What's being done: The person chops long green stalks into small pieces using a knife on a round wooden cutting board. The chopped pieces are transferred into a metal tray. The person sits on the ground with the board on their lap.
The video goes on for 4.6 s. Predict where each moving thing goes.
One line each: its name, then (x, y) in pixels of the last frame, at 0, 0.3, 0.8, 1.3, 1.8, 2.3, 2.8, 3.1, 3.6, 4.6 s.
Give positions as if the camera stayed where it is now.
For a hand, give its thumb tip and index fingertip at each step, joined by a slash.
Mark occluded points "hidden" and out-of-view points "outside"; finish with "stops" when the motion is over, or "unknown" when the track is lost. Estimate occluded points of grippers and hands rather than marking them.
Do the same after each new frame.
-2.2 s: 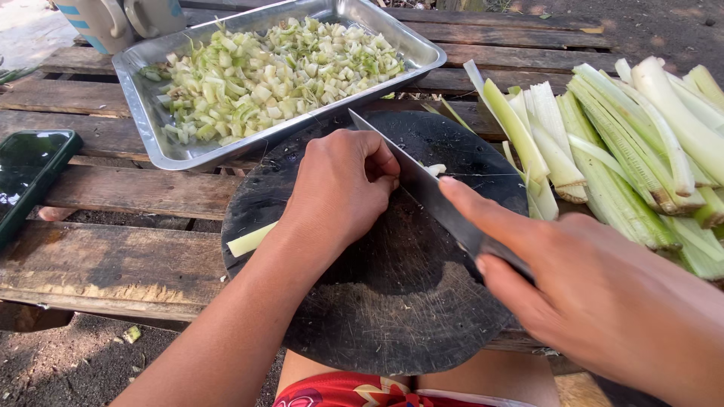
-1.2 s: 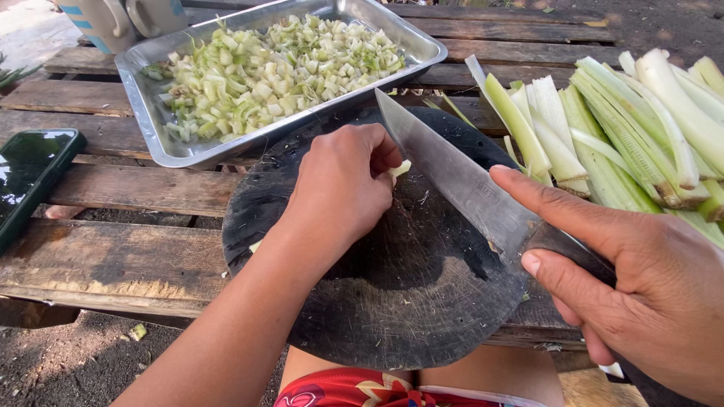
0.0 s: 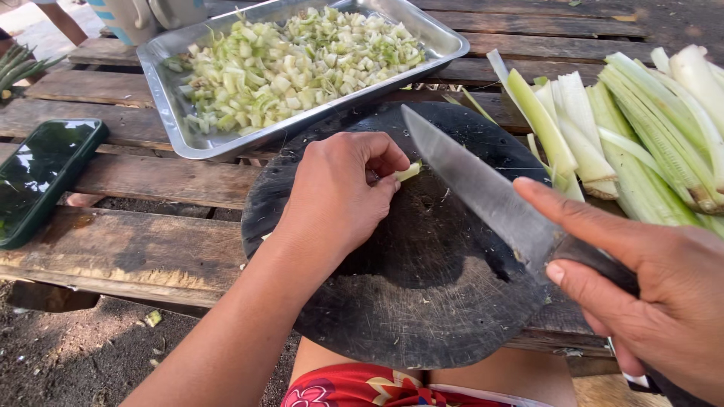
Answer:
large kitchen knife with dark handle: (529, 231) (529, 229) (475, 205) (499, 228) (483, 214) (517, 207) (522, 276) (560, 223) (506, 218) (525, 236)
pale green stalk piece: (405, 173) (409, 167) (283, 223) (410, 168) (408, 178) (413, 170) (358, 143) (415, 170) (380, 163) (294, 211)
left hand: (390, 183)/(399, 168) (397, 176)/(406, 159) (400, 177)/(407, 159) (398, 175)/(408, 162) (398, 184)/(402, 172) (402, 173)/(406, 159) (349, 148)/(345, 142) (397, 179)/(398, 167) (365, 168)/(364, 159) (407, 170)/(406, 158)
right hand: (553, 271)/(529, 200) (567, 282)/(541, 202) (493, 243)/(474, 166) (532, 270)/(500, 185) (513, 247)/(486, 172) (543, 252)/(521, 173) (551, 296)/(524, 210) (587, 263)/(576, 193) (535, 261)/(515, 187) (558, 286)/(537, 206)

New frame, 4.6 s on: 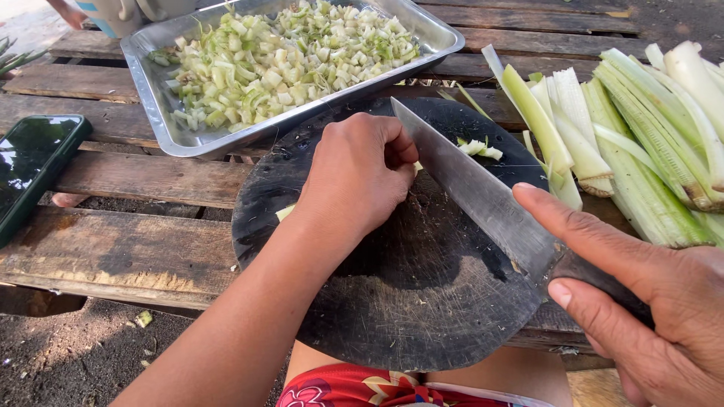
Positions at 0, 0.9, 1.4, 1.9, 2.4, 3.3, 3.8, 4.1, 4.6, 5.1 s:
large kitchen knife with dark handle: (526, 240) (510, 236) (511, 235) (513, 227) (662, 164) (648, 182) (556, 217) (552, 223) (555, 243) (493, 197)
pale green stalk piece: (288, 211) (405, 172) (207, 128) (353, 152) outside (415, 93) (429, 156) (424, 172) (433, 156) (428, 160)
thin green stalk strip: hidden hidden (358, 191) (392, 176) (416, 51) (539, 89) stops
left hand: (406, 170)/(406, 158) (394, 180)/(401, 163) (274, 21)/(282, 6) (374, 189)/(361, 180) (399, 55)/(380, 54) (326, 37)/outside (416, 168)/(425, 150) (401, 176)/(419, 159) (420, 161)/(426, 148) (418, 163)/(422, 150)
right hand: (559, 291)/(539, 209) (541, 278)/(512, 198) (533, 274)/(519, 199) (538, 269)/(532, 198) (688, 206)/(708, 140) (664, 217)/(685, 158) (575, 248)/(573, 185) (565, 259)/(564, 192) (575, 282)/(564, 206) (510, 236)/(494, 158)

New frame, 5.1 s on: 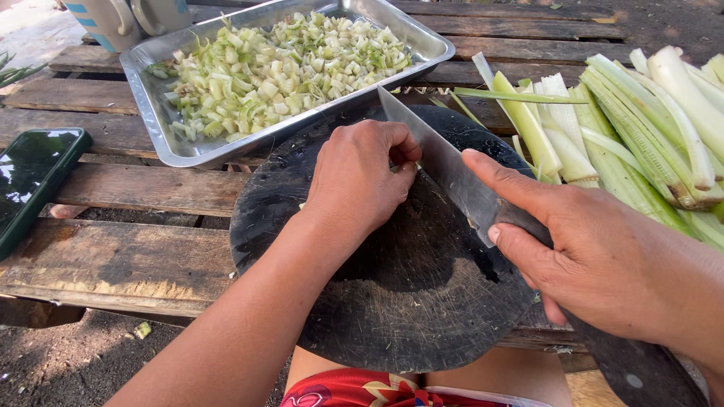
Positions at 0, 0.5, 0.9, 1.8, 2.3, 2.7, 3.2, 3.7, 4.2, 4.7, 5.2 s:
large kitchen knife with dark handle: (480, 200) (459, 198) (519, 207) (523, 249) (507, 236) (472, 222) (508, 235) (508, 218) (502, 233) (491, 233) (526, 238)
pale green stalk piece: (416, 166) (413, 171) (411, 168) (399, 173) (405, 174) (404, 174) (402, 175) (402, 170) (406, 173) (402, 173) (407, 172)
left hand: (406, 169)/(410, 157) (399, 176)/(399, 169) (395, 177)/(398, 167) (390, 179)/(396, 165) (392, 177)/(396, 165) (390, 178)/(393, 168) (389, 182)/(398, 166) (386, 178)/(392, 163) (394, 178)/(401, 166) (389, 175)/(392, 165) (394, 179)/(397, 169)
right hand: (496, 238)/(480, 163) (498, 242)/(474, 169) (540, 250)/(522, 178) (562, 292)/(529, 215) (523, 275)/(504, 197) (495, 257)/(468, 177) (532, 275)/(503, 192) (520, 255)/(505, 179) (516, 278)/(491, 188) (514, 273)/(480, 185) (550, 284)/(519, 200)

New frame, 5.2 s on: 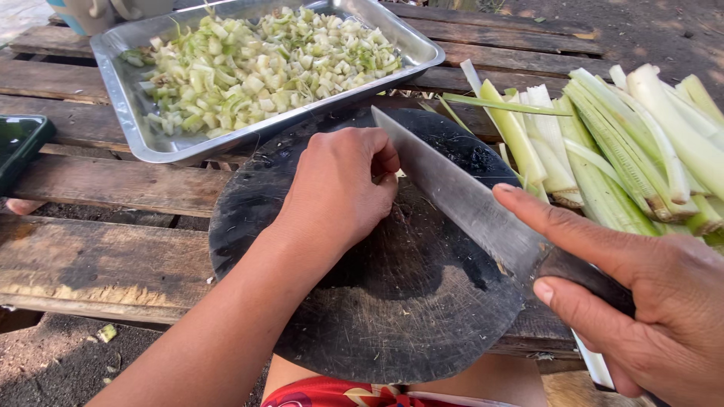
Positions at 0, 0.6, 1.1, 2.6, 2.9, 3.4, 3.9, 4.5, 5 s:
large kitchen knife with dark handle: (515, 244) (452, 217) (465, 225) (485, 239) (467, 214) (515, 248) (451, 216) (484, 235) (497, 246)
pale green stalk piece: (399, 173) hidden hidden (391, 170) (388, 171) (392, 169) (388, 171) stops
right hand: (537, 290)/(508, 206) (477, 258)/(455, 178) (487, 265)/(465, 179) (513, 284)/(481, 194) (496, 256)/(470, 175) (543, 294)/(519, 212) (476, 258)/(453, 176) (512, 274)/(490, 197) (527, 292)/(495, 208)

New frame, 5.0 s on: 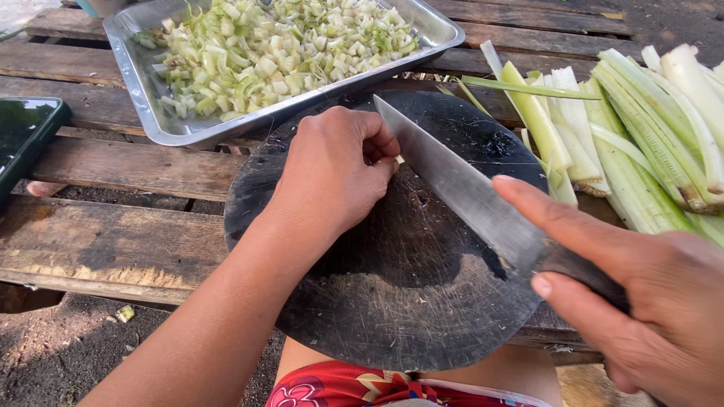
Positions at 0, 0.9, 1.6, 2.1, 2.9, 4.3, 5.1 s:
large kitchen knife with dark handle: (515, 237) (522, 242) (448, 196) (508, 237) (447, 195) (460, 198) (516, 220)
right hand: (546, 286)/(514, 198) (533, 282)/(515, 201) (472, 238)/(451, 155) (531, 279)/(511, 200) (468, 238)/(446, 151) (481, 241)/(461, 156) (542, 263)/(520, 185)

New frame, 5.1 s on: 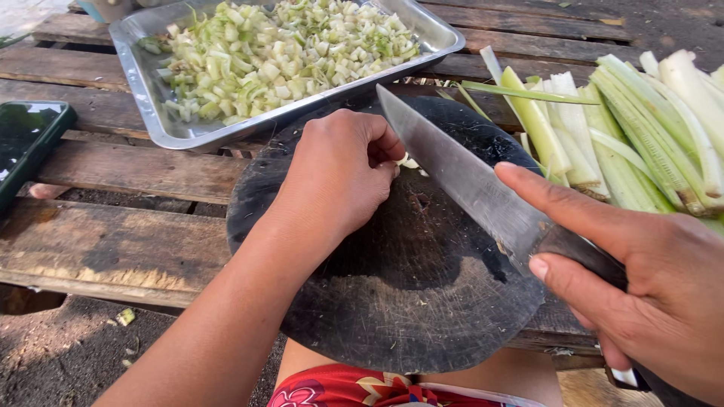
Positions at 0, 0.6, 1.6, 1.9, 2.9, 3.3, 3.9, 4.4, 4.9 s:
large kitchen knife with dark handle: (515, 224) (484, 219) (476, 210) (514, 217) (451, 206) (508, 232) (482, 236) (466, 246) (454, 229)
pale green stalk piece: (404, 161) hidden (395, 140) (387, 159) (383, 160) (382, 161) hidden hidden hidden
left hand: (390, 169)/(394, 155) (390, 172)/(398, 161) (390, 140)/(383, 128) (385, 164)/(382, 152) (382, 166)/(381, 155) (372, 166)/(373, 156) (377, 181)/(372, 168) (375, 184)/(367, 176) (350, 150)/(340, 150)
right hand: (541, 267)/(519, 189) (501, 259)/(482, 176) (500, 251)/(474, 169) (532, 251)/(513, 177) (475, 248)/(449, 163) (528, 270)/(501, 194) (514, 279)/(480, 195) (491, 289)/(458, 190) (478, 268)/(444, 177)

